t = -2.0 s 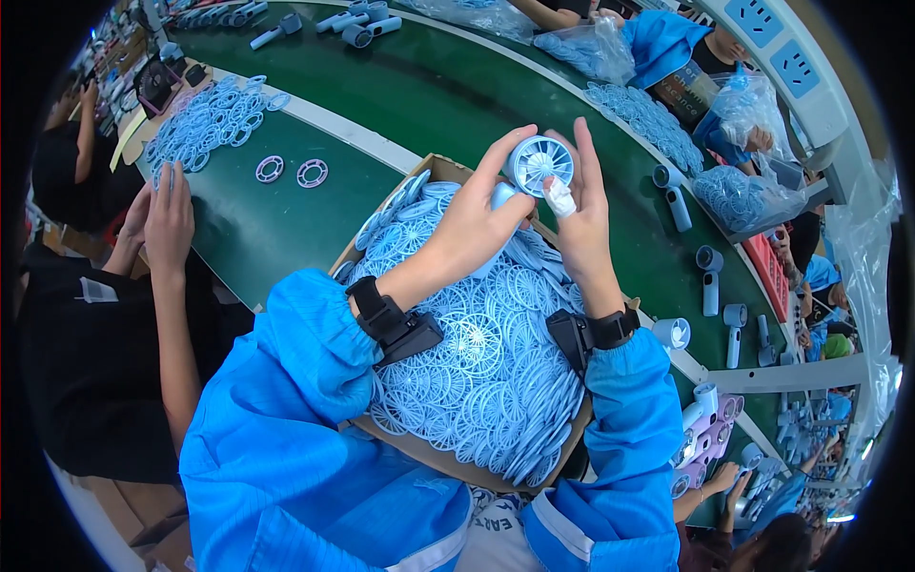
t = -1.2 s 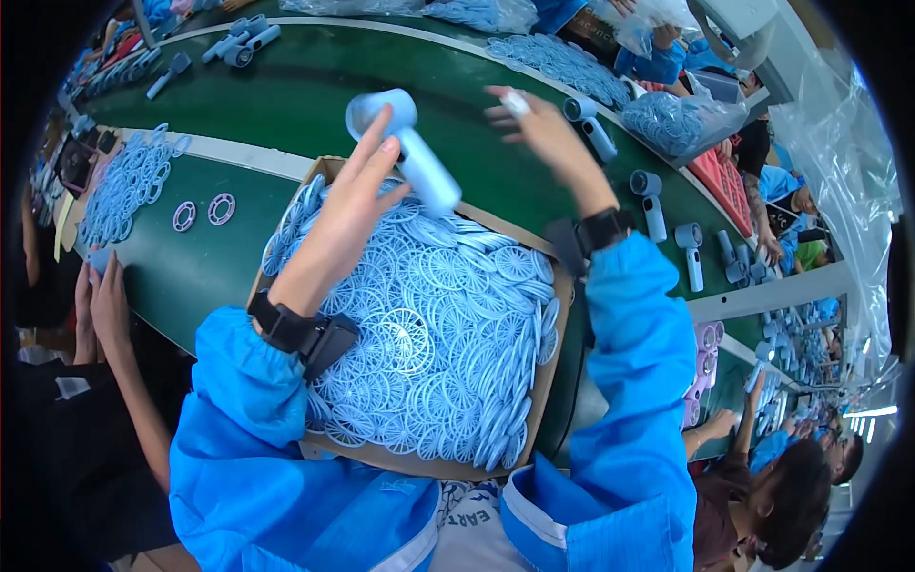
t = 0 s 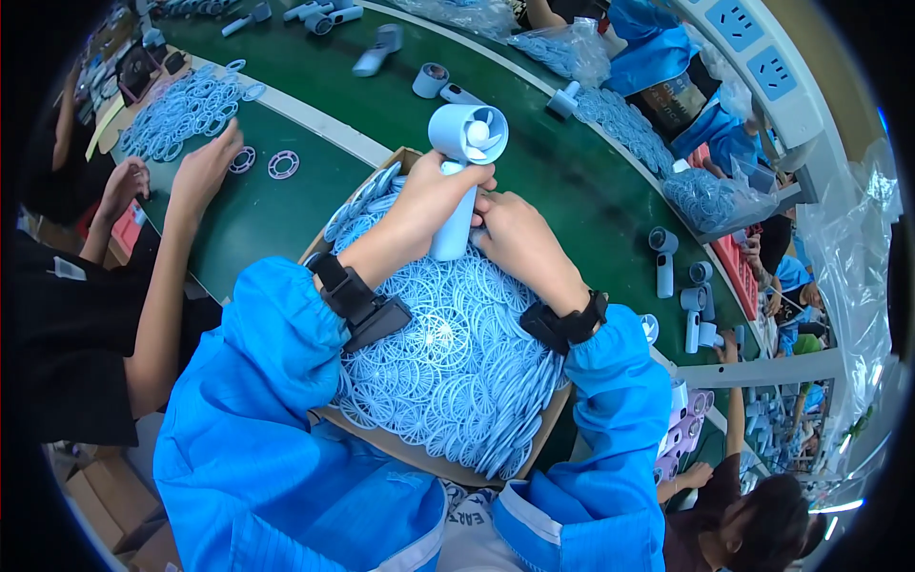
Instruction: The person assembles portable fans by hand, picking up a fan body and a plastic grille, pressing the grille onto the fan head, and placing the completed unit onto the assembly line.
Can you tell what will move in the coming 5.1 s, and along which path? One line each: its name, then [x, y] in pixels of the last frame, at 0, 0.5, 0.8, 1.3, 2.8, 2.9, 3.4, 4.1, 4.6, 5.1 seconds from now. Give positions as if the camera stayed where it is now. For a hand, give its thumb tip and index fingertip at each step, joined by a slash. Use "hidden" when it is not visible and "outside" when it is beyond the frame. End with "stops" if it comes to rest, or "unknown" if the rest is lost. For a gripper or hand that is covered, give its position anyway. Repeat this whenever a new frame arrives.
light blue handheld fan: [462, 172] [456, 156] [447, 154] [443, 158] [458, 178] [464, 176] [496, 205] [431, 94] stops
light blue handheld fan: [663, 260] [663, 260] [663, 260] [663, 260] [663, 260] [663, 260] [663, 260] [582, 171] [447, 166] [446, 168]
round blue plastic grille: hidden [522, 166] [520, 163] [521, 161] [501, 155] [512, 154] [511, 175] hidden hidden hidden
left hand: [491, 167]/[476, 151] [484, 153]/[422, 96] [499, 170]/[430, 82] [488, 166]/[431, 95] [500, 195]/[490, 130] [503, 187]/[493, 127] [501, 172]/[504, 143] [502, 188]/[492, 162] [488, 158]/[449, 123] [482, 159]/[419, 116]
right hand: [478, 232]/[473, 209] [522, 180]/[526, 168] [524, 175]/[542, 155] [504, 189]/[522, 151] [504, 167]/[514, 124] [509, 163]/[516, 125] [534, 166]/[519, 143] [592, 195]/[583, 183] [501, 237]/[489, 223] [510, 244]/[514, 234]

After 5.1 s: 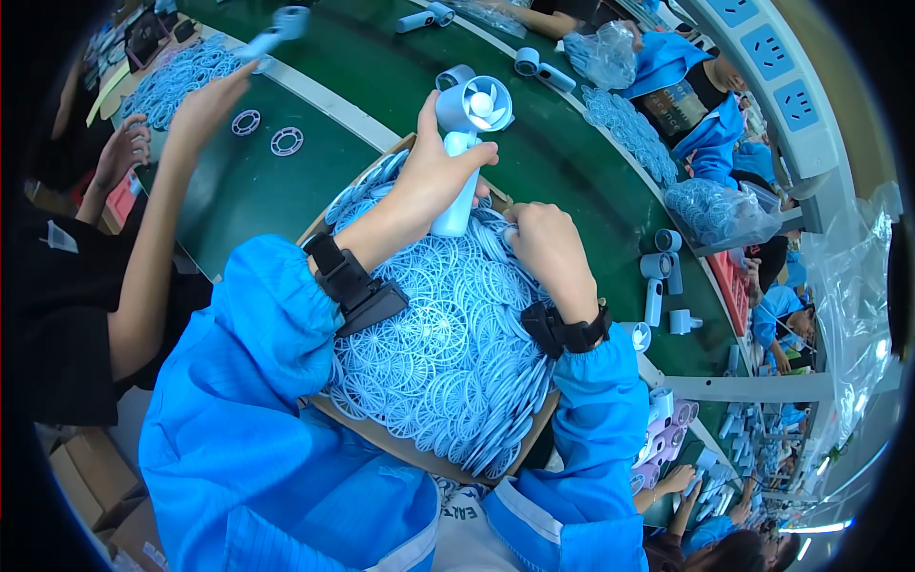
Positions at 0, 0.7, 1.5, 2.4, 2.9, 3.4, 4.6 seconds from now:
light blue handheld fan: [465, 149] [482, 162] [534, 201] [540, 231] [544, 232] [548, 240] [541, 247]
round blue plastic grille: hidden [530, 208] [571, 219] [592, 220] [599, 227] [601, 231] [585, 216]
left hand: [494, 148]/[436, 102] [522, 172]/[453, 96] [569, 236]/[526, 90] [561, 260]/[542, 150] [563, 270]/[559, 162] [571, 276]/[565, 172] [578, 226]/[574, 179]
right hand: [511, 234]/[516, 225] [541, 215]/[537, 187] [582, 234]/[584, 204] [572, 254]/[608, 214] [576, 258]/[607, 223] [581, 261]/[611, 228] [598, 231]/[570, 199]

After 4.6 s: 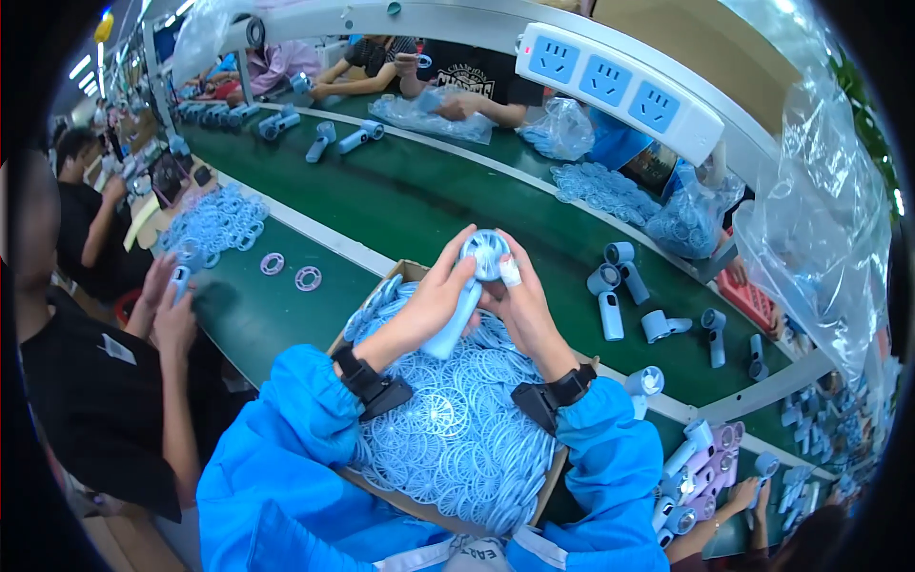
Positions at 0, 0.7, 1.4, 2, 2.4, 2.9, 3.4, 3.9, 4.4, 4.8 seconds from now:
light blue handheld fan: [467, 289] [546, 262] stops
light blue handheld fan: hidden [537, 234] [477, 206] [471, 266] [480, 267] [476, 262] [469, 259] [471, 266] [476, 270] [480, 274]
round blue plastic grille: hidden hidden hidden [513, 328] [512, 289] [518, 281] [512, 284] [517, 261] [506, 255] [502, 255]
left hand: [469, 259]/[473, 233] [511, 231]/[528, 203] [499, 212]/[485, 184] [488, 259]/[451, 208] [505, 284]/[465, 210] [504, 285]/[456, 203] [499, 282]/[469, 214] [492, 276]/[470, 211] unknown
right hand: [494, 261]/[479, 249] [494, 277]/[482, 272] [467, 332]/[463, 318] [507, 318]/[502, 302] [528, 283]/[528, 266] [526, 282]/[511, 270] [541, 282]/[500, 277] [508, 287]/[514, 252] [502, 282]/[510, 252] [500, 284]/[505, 254]

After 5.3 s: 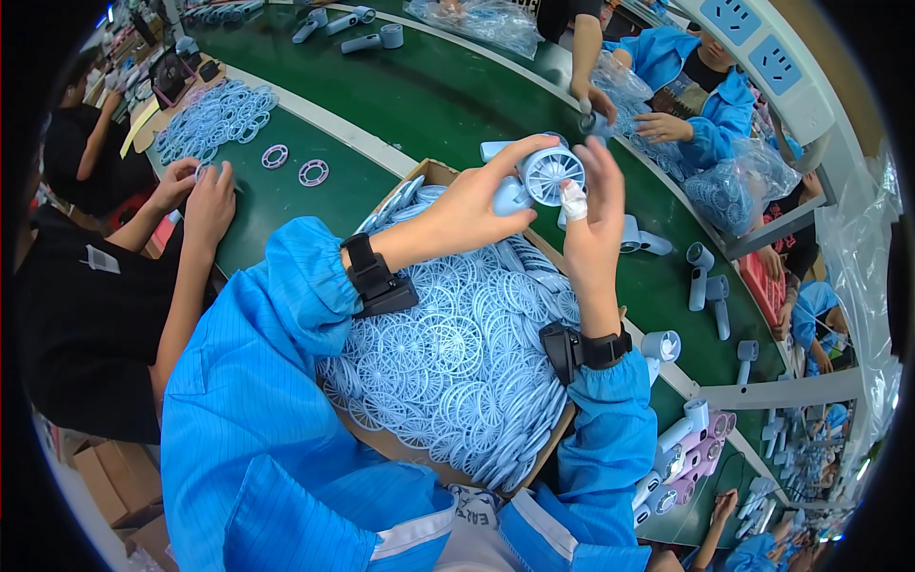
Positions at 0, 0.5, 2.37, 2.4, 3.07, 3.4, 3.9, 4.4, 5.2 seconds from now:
light blue handheld fan: [525, 190] [518, 189] [512, 199] [509, 194] [517, 123] [492, 116] hidden hidden hidden
light blue handheld fan: [638, 230] [638, 230] [638, 230] [638, 230] [638, 230] [549, 160] [612, 139] [582, 156] [560, 154]
round blue plastic grille: hidden hidden hidden hidden hidden [518, 233] [565, 202] [584, 189] [585, 179]
left hand: [535, 216]/[555, 138] [543, 212]/[550, 144] [534, 208]/[549, 150] [532, 202]/[544, 146] [513, 139]/[503, 122] [541, 181]/[538, 158] [566, 140]/[568, 128] [578, 179]/[572, 156] [570, 184]/[560, 153]
right hand: [565, 182]/[586, 145] [558, 185]/[563, 149] [566, 178]/[550, 155] [557, 176]/[541, 158] [499, 249]/[487, 232] [517, 235]/[506, 224] [569, 195]/[571, 180] [606, 189]/[617, 178] [579, 192]/[602, 177]

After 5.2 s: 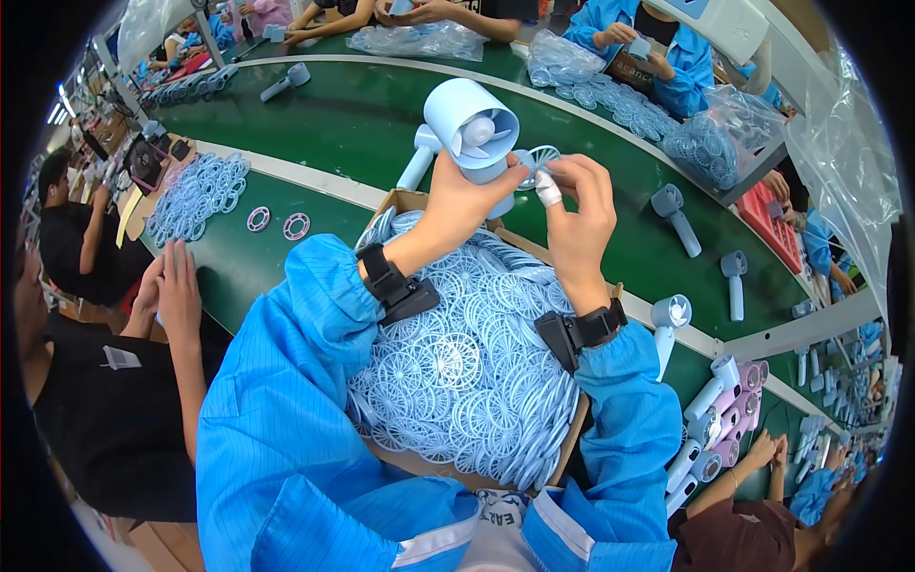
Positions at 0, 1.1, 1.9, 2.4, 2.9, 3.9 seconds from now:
light blue handheld fan: [480, 152] [462, 164] [446, 159] [477, 186] [473, 190] [470, 191]
left hand: [525, 175]/[509, 148] [520, 177]/[507, 151] [518, 177]/[504, 143] [512, 204]/[512, 128] [507, 206]/[514, 131] [516, 170]/[527, 136]
right hand: [539, 181]/[557, 159] [526, 189]/[542, 148] [520, 196]/[537, 152] [520, 195]/[529, 159] [520, 197]/[528, 159] [534, 171]/[543, 138]

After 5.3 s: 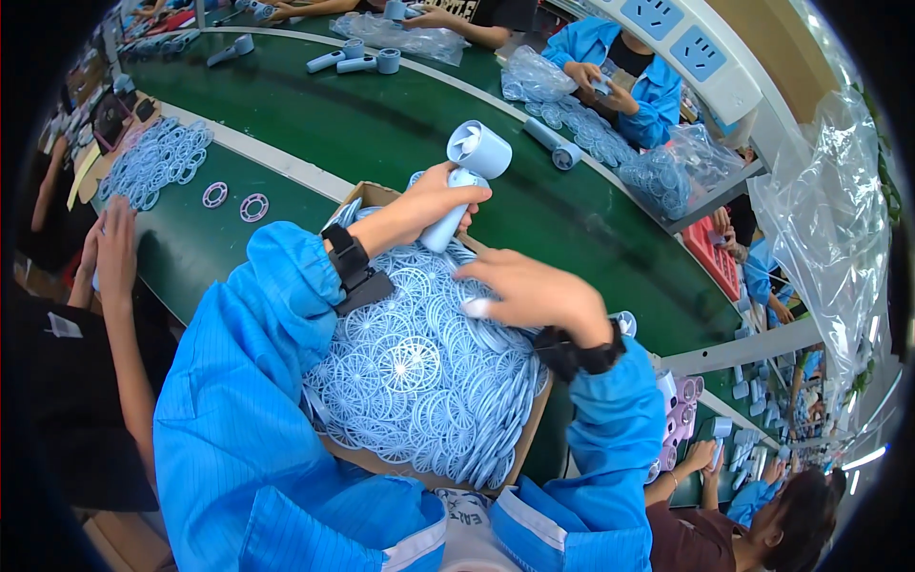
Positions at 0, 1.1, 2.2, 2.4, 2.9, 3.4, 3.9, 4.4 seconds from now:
light blue handheld fan: [463, 183] [439, 171] [459, 175] [458, 175] [483, 200] [481, 198] [480, 199] [479, 207]
round blue plastic grille: hidden [460, 244] [496, 188] [497, 189] [503, 186] [501, 184] [502, 185] [504, 178]
left hand: [490, 189]/[483, 179] [457, 158]/[431, 126] [488, 185]/[459, 108] [483, 176]/[453, 108] [480, 216]/[499, 149] [479, 214]/[499, 146] [479, 214]/[497, 147] [493, 214]/[505, 151]
right hand: [474, 304]/[459, 270] [464, 231]/[466, 214] [495, 211]/[501, 181] [486, 215]/[498, 178] [492, 209]/[511, 175] [492, 210]/[509, 178] [492, 211]/[507, 179] [507, 193]/[521, 158]

